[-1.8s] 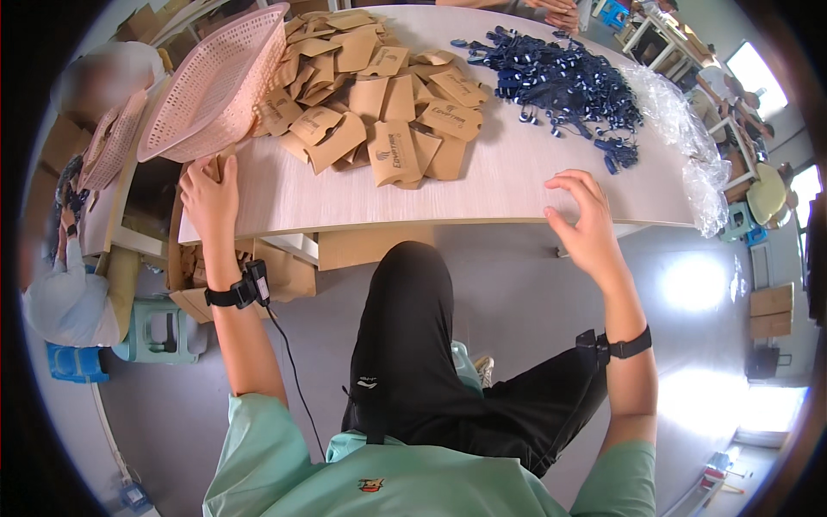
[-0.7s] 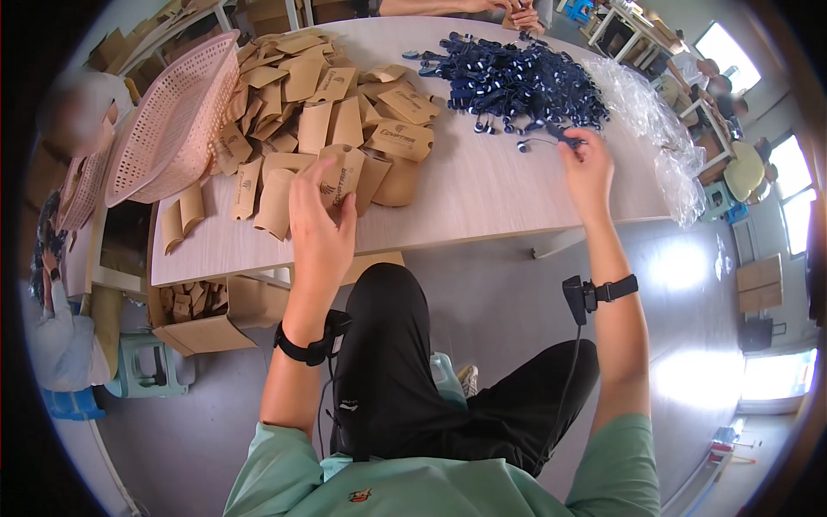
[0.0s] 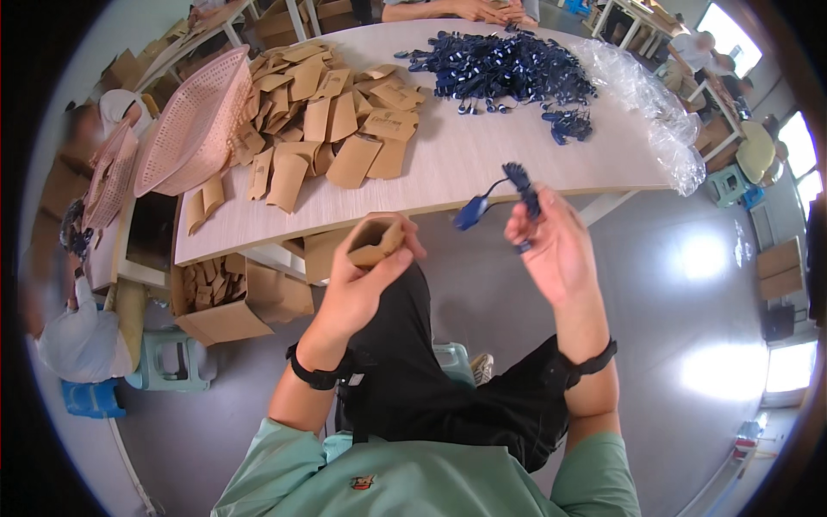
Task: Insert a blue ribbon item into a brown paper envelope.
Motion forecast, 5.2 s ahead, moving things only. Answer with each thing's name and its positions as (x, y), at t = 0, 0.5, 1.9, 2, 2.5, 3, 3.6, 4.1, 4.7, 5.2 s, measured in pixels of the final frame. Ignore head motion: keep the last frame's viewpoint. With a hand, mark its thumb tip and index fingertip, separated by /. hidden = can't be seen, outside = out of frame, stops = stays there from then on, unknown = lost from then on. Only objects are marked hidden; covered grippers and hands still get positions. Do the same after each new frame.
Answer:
brown paper envelope: (375, 244) (428, 292) (434, 304) (434, 304) (442, 302) (446, 301) (462, 310) (487, 322) (487, 345) (483, 349)
coiled blue earphone cord: (517, 187) (476, 286) (484, 288) (485, 287) (495, 292) (500, 291) (522, 294) (543, 313) (548, 307) (539, 325)
left hand: (406, 250)/(408, 225) (470, 301)/(468, 278) (461, 294)/(465, 283) (459, 292)/(465, 282) (475, 294)/(476, 283) (487, 303)/(485, 289) (487, 303)/(493, 284) (508, 332)/(513, 308) (512, 344)/(517, 338) (505, 342)/(502, 319)
right hand: (551, 196)/(531, 190) (478, 313)/(478, 285) (523, 301)/(515, 290) (530, 304)/(518, 295) (501, 307)/(506, 303) (505, 298)/(504, 297) (532, 286)/(504, 282) (589, 289)/(550, 309) (590, 281)/(553, 299) (580, 304)/(531, 329)

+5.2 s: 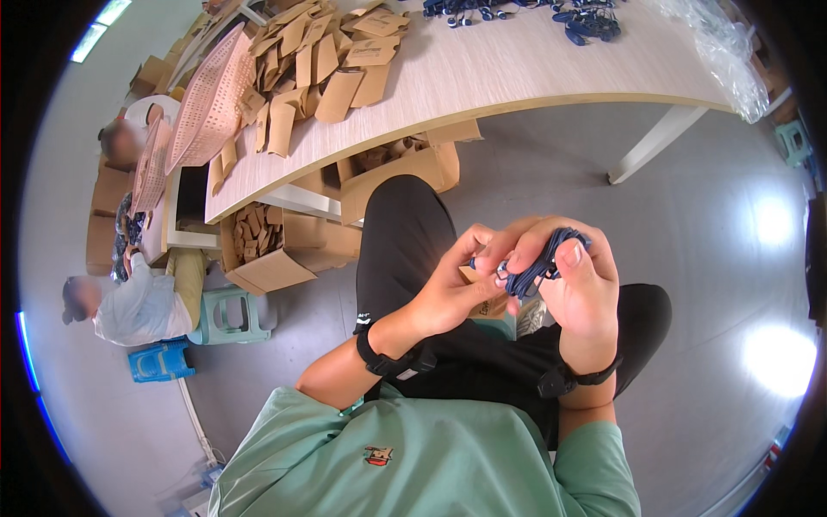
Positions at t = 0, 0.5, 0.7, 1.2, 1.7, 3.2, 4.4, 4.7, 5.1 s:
brown paper envelope: (486, 292) (471, 280) (461, 274) (452, 272) (450, 275) hidden (450, 273) (460, 275) (439, 213)
coiled blue earphone cord: (540, 264) (537, 258) (534, 253) (527, 246) (512, 243) (489, 280) (486, 264) (479, 259) (426, 193)
left hand: (507, 284)/(509, 255) (490, 266)/(482, 237) (485, 266)/(475, 240) (478, 262)/(472, 234) (468, 264)/(474, 246) (480, 284)/(482, 267) (486, 295)/(506, 266) (485, 289)/(502, 269) (457, 232)/(470, 210)
right hand: (576, 233)/(516, 267) (581, 229)/(515, 259) (581, 224)/(518, 248) (563, 222)/(506, 240) (530, 228)/(490, 236) (461, 294)/(460, 271) (472, 285)/(447, 256) (467, 266)/(448, 248) (416, 207)/(396, 180)

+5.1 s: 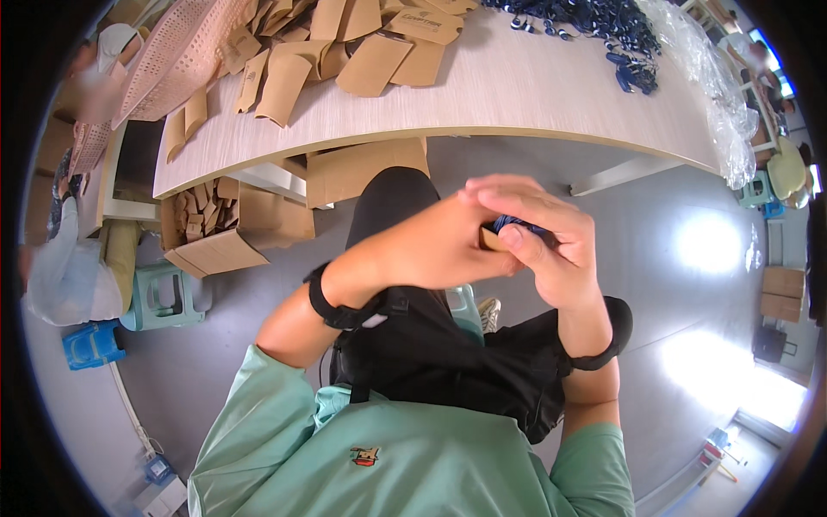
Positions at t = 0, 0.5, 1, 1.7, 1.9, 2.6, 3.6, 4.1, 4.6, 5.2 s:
brown paper envelope: (494, 238) (462, 93) (466, 87) (470, 62) (481, 62) (476, 70) (483, 82) (504, 238) (494, 282) (463, 284)
coiled blue earphone cord: (514, 226) (459, 82) (463, 76) hidden hidden hidden hidden hidden hidden hidden
left hand: (516, 264)/(528, 241) (499, 113)/(504, 102) (497, 104)/(508, 88) (486, 85)/(478, 44) (489, 79)/(473, 44) (467, 51)/(470, 34) (481, 100)/(489, 47) (517, 265)/(528, 214) (492, 292)/(518, 235) (476, 302)/(490, 253)
right hand: (501, 240)/(472, 199) (480, 101)/(470, 81) (477, 95)/(483, 83) (470, 74)/(482, 51) (489, 62)/(499, 52) (487, 51)/(475, 47) (509, 81)/(497, 52) (529, 252)/(538, 247) (521, 281)/(538, 289) (519, 282)/(525, 282)

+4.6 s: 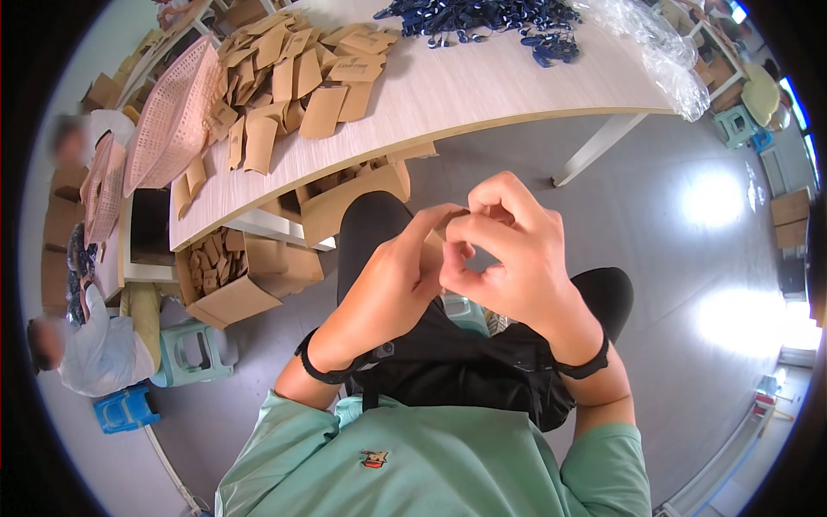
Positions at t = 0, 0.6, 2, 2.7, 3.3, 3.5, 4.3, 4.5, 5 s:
brown paper envelope: (437, 252) (412, 260) (403, 252) (430, 277) (338, 232) (401, 254) (388, 269) (402, 278) (410, 290)
left hand: (445, 265)/(452, 211) (429, 273)/(431, 231) (414, 250)/(445, 226) (433, 256)/(435, 220) (322, 207)/(383, 209) (388, 230)/(415, 208) (390, 257)/(419, 236) (417, 270)/(420, 236) (421, 282)/(417, 245)
right hand: (458, 245)/(466, 245) (460, 248)/(457, 243) (449, 238)/(459, 217) (464, 238)/(465, 229) (452, 234)/(446, 225) (422, 263)/(408, 212) (431, 249)/(433, 237) (433, 257)/(438, 248) (442, 261)/(448, 252)

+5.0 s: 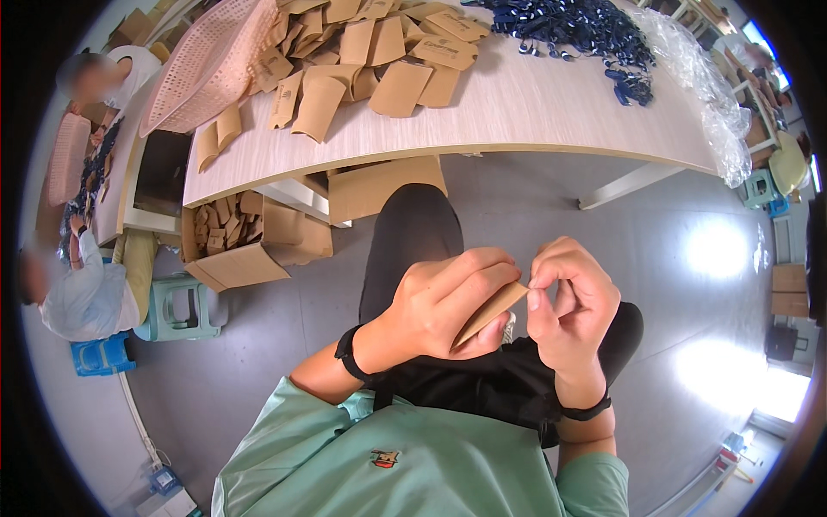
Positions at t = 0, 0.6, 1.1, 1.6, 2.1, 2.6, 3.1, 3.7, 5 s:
brown paper envelope: (490, 311) (353, 218) (228, 119) (225, 166) hidden hidden hidden hidden hidden
pair of filled brown envelopes: (218, 137) (218, 137) (213, 135) (213, 165) hidden hidden hidden hidden hidden
small bunch of blue earphone cords: (631, 87) (631, 87) (631, 87) (631, 87) (631, 87) (631, 87) (631, 87) (590, 86) hidden
left hand: (502, 305)/(506, 267) (319, 205)/(343, 186) (245, 121)/(211, 115) (240, 177)/(218, 142) (340, 165)/(349, 165) (357, 174)/(359, 151) (317, 126)/(312, 88) (315, 121)/(303, 90) (314, 120)/(305, 90)
right hand: (529, 288)/(539, 283) (511, 272)/(513, 272) (556, 253)/(561, 248) (576, 248)/(581, 244) (561, 254)/(566, 250) (568, 233)/(571, 226) (592, 98)/(597, 81) (588, 86)/(589, 72) (644, 37)/(645, 19)

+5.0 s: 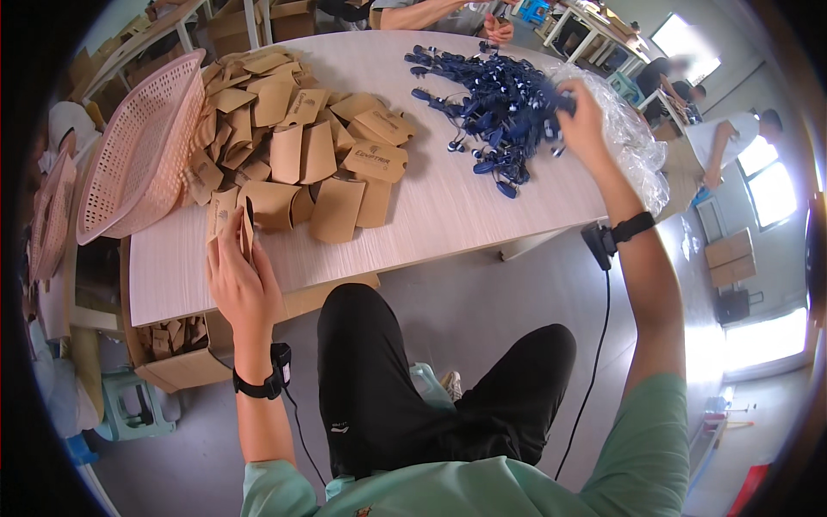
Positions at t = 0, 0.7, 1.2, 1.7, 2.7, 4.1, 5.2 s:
brown paper envelope: (247, 230) (246, 229) (245, 228) (243, 229) (319, 363) (372, 360) (473, 377)
coiled blue earphone cord: hidden hidden hidden (564, 138) (629, 95) (554, 268) (514, 360)
left hand: (251, 244)/(238, 212) (253, 241)/(239, 211) (251, 240)/(239, 210) (250, 241)/(236, 208) (309, 343)/(324, 343) (397, 361)/(400, 339) (494, 371)/(494, 355)
right hand: (562, 104)/(565, 86) (524, 144)/(533, 122) (539, 131)/(535, 101) (555, 143)/(561, 132) (633, 95)/(621, 87) (572, 255)/(547, 250) (527, 349)/(525, 337)

